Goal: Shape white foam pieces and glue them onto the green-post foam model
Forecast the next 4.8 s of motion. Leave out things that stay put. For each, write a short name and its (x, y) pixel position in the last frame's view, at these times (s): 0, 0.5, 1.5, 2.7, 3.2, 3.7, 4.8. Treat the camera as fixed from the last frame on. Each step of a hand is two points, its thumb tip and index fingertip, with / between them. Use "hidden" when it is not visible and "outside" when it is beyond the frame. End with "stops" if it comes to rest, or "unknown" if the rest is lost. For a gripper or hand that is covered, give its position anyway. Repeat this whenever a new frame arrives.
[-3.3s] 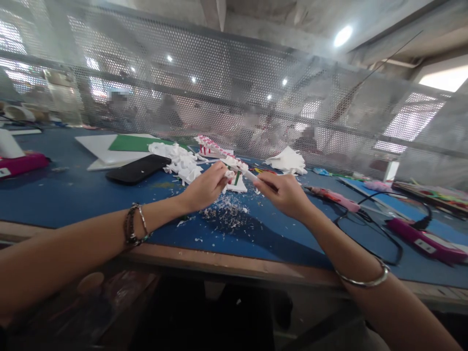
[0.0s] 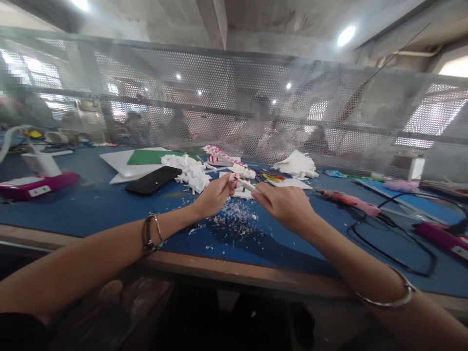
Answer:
small white foam piece with red markings: (233, 178) (234, 179) (234, 177) (241, 191) (241, 192) (236, 186) (236, 184)
white marker pen with red tip: (249, 186) (249, 182) (250, 180) (260, 184) (258, 189) (263, 182) (254, 189)
left hand: (235, 181)/(234, 189) (234, 180)/(233, 188) (236, 179)/(236, 188) (251, 198)/(236, 209) (247, 199)/(238, 210) (240, 190)/(237, 195) (235, 187)/(237, 190)
right hand: (256, 192)/(261, 195) (256, 191)/(262, 195) (258, 190)/(263, 192) (248, 195)/(249, 201) (250, 200)/(254, 206) (263, 189)/(265, 193) (253, 194)/(261, 195)

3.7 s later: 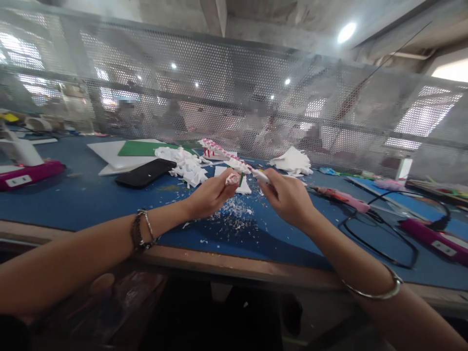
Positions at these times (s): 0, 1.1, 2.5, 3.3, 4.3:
white marker pen with red tip: (260, 176) (250, 183) (250, 182) (249, 183) (248, 186)
right hand: (260, 183)/(262, 187) (250, 188)/(258, 189) stops

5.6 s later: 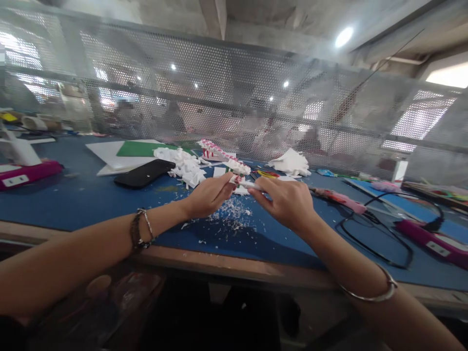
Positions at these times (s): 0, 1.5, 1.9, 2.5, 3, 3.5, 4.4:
small white foam piece with red markings: (235, 179) (235, 176) (236, 176) (229, 184) (236, 194) (234, 190) (230, 175)
white marker pen with red tip: (251, 185) (252, 180) (253, 178) (257, 175) (260, 181) (262, 185) (255, 176)
left hand: (232, 184)/(230, 193) (233, 179)/(239, 180) (231, 181)/(233, 185) (228, 174)/(229, 194) (233, 192)/(233, 200) (240, 196)/(237, 193) (233, 178)/(233, 188)
right hand: (251, 188)/(258, 189) (252, 185)/(259, 188) (254, 184)/(259, 186) (260, 180)/(264, 184) (257, 185)/(261, 190) (256, 199)/(254, 189) (260, 184)/(256, 185)

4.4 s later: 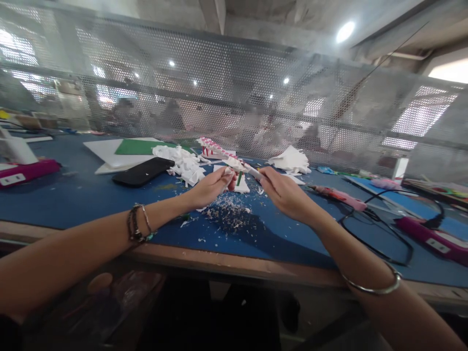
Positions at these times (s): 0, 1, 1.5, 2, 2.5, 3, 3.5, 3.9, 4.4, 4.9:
white marker pen with red tip: (254, 174) (249, 180) (245, 178) (249, 178) (248, 178) (251, 175) (249, 175) (246, 178) (273, 169) (275, 210)
right hand: (260, 182)/(256, 183) (254, 185)/(250, 186) (252, 186)/(248, 184) (255, 184)/(251, 184) (254, 185)/(250, 184) (256, 182)/(251, 182) (255, 182)/(248, 179) (252, 185)/(246, 180) (274, 173)/(271, 176) (273, 189)/(269, 192)

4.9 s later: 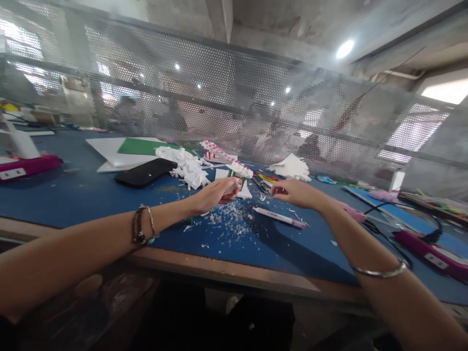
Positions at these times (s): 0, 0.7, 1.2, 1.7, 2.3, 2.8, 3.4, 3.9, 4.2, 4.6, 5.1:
small white foam piece with red markings: (238, 185) (241, 190) (241, 189) (241, 184) (236, 178) (235, 171) (241, 183) (240, 185) (241, 191) stops
scissors with yellow and red handles: (267, 180) (267, 180) (266, 180) (272, 179) (289, 175) (268, 195) (262, 201) (262, 202) (260, 202) (261, 204) (264, 204)
left hand: (237, 180)/(234, 194) (240, 185)/(237, 200) (240, 186)/(236, 199) (243, 187)/(244, 196) (239, 178)/(239, 186) (237, 176)/(236, 184) (241, 188)/(240, 198) (241, 188)/(235, 200) (244, 196)/(244, 204) (245, 192)/(239, 204) (242, 191)/(237, 201)

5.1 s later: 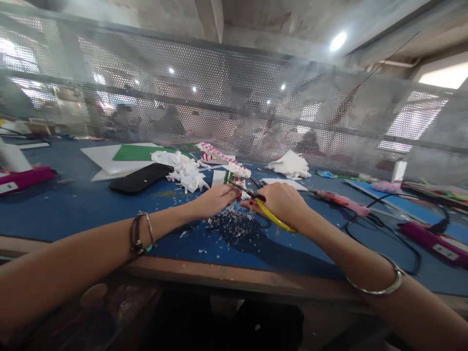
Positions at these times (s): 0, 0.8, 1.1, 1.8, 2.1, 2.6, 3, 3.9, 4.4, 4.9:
small white foam piece with red markings: (238, 194) (236, 194) (237, 191) hidden hidden hidden (225, 170) (219, 212) (224, 209) (224, 212)
scissors with yellow and red handles: (261, 204) (263, 204) (263, 203) (280, 192) (281, 190) (275, 197) stops
pink corded hot glue gun: (343, 203) (343, 203) (343, 203) (343, 203) (343, 203) (343, 203) (343, 203) (343, 203) (336, 200) (331, 181)
left hand: (239, 192)/(235, 202) (234, 196)/(238, 203) (234, 193)/(229, 204) (205, 178)/(205, 174) (211, 184)/(210, 188) (206, 175)/(207, 174) (222, 170)/(228, 166) (222, 214)/(223, 217) (224, 213)/(232, 213) (225, 214)/(232, 204)
right hand: (244, 203)/(264, 209) (244, 204)/(263, 211) (245, 203)/(265, 209) (261, 188)/(278, 201) (270, 187)/(283, 198) (271, 192)/(275, 196) (281, 182)/(282, 188) unknown

